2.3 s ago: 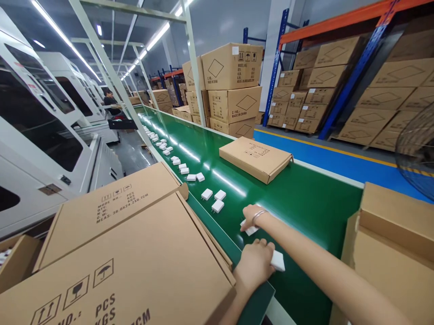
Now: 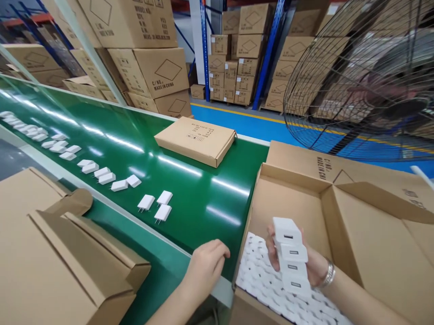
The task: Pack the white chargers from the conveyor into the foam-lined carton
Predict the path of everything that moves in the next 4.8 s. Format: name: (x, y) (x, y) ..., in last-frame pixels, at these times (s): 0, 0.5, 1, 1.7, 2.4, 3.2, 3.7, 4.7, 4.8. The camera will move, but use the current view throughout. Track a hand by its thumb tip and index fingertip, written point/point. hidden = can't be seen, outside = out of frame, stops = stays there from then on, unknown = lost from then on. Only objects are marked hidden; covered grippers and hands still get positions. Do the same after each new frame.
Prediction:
stack of white chargers: (291, 255) (311, 240) hidden hidden hidden hidden hidden hidden hidden
pair of white chargers: (164, 205) (164, 205) (164, 205) (197, 200) (245, 233) (325, 234) hidden hidden hidden
white charger: (146, 202) (146, 202) (146, 202) (146, 202) (146, 202) (183, 214) (189, 220) (182, 220) hidden
left hand: (218, 252)/(228, 261) (219, 251)/(229, 259) (182, 228)/(183, 226) (179, 226)/(181, 213) (186, 226)/(194, 218) (181, 220)/(185, 212) (182, 226)/(178, 218) (185, 223)/(192, 216) (185, 221)/(194, 221)
right hand: (297, 228)/(270, 241) (304, 240)/(299, 228) (301, 264)/(287, 238) (192, 208)/(185, 204) (241, 225)/(227, 230) (327, 247)/(320, 232) (283, 221)/(278, 216) unknown

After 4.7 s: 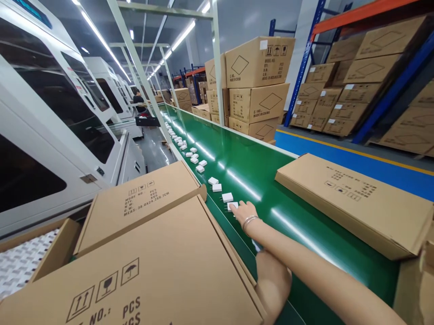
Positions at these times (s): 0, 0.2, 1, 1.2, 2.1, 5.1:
stack of white chargers: hidden (226, 200) (295, 250) (295, 253) outside hidden
left hand: (281, 258)/(285, 253) (281, 256)/(289, 261) (283, 257)/(282, 244) (285, 262)/(278, 244) (284, 258)/(282, 260) (285, 259)/(283, 260)

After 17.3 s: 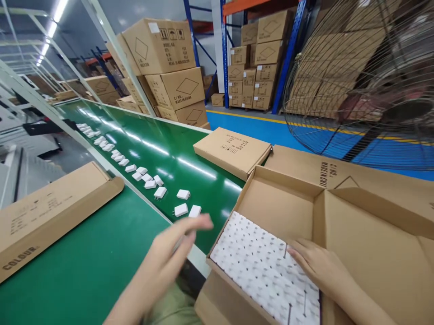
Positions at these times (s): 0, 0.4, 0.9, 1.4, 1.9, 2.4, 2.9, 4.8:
stack of white chargers: (195, 211) (195, 211) (180, 199) (194, 200) (185, 207) (188, 209) (252, 235) hidden
white charger: (181, 209) (182, 208) (163, 194) (179, 200) hidden hidden hidden hidden
left hand: (190, 226)/(198, 209) (178, 211)/(179, 205) (164, 200)/(160, 195) (173, 204)/(176, 198) (175, 206)/(181, 198) (170, 201)/(178, 200) (174, 189)/(169, 191) (182, 216)/(187, 209)
right hand: (289, 247)/(286, 248) (218, 218)/(221, 217) (188, 204)/(180, 197) (200, 203)/(192, 195) (185, 214)/(187, 198) (179, 208)/(190, 204) (254, 211)/(246, 237) (207, 192)/(211, 192)

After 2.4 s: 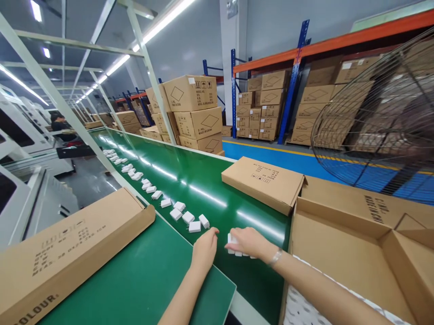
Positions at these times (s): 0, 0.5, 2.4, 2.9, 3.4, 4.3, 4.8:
stack of white chargers: (237, 246) (346, 290) hidden hidden hidden hidden hidden
stack of white chargers: hidden hidden hidden (204, 226) (200, 220) (256, 268) (254, 273)
left hand: (212, 234)/(218, 232) (213, 219)/(205, 221) (227, 254)/(230, 245) unknown
right hand: (226, 244)/(234, 239) (330, 254)/(331, 291) (259, 225)/(259, 225) (202, 227)/(205, 222) (200, 223)/(205, 217) (270, 280)/(248, 254) (259, 286)/(252, 274)

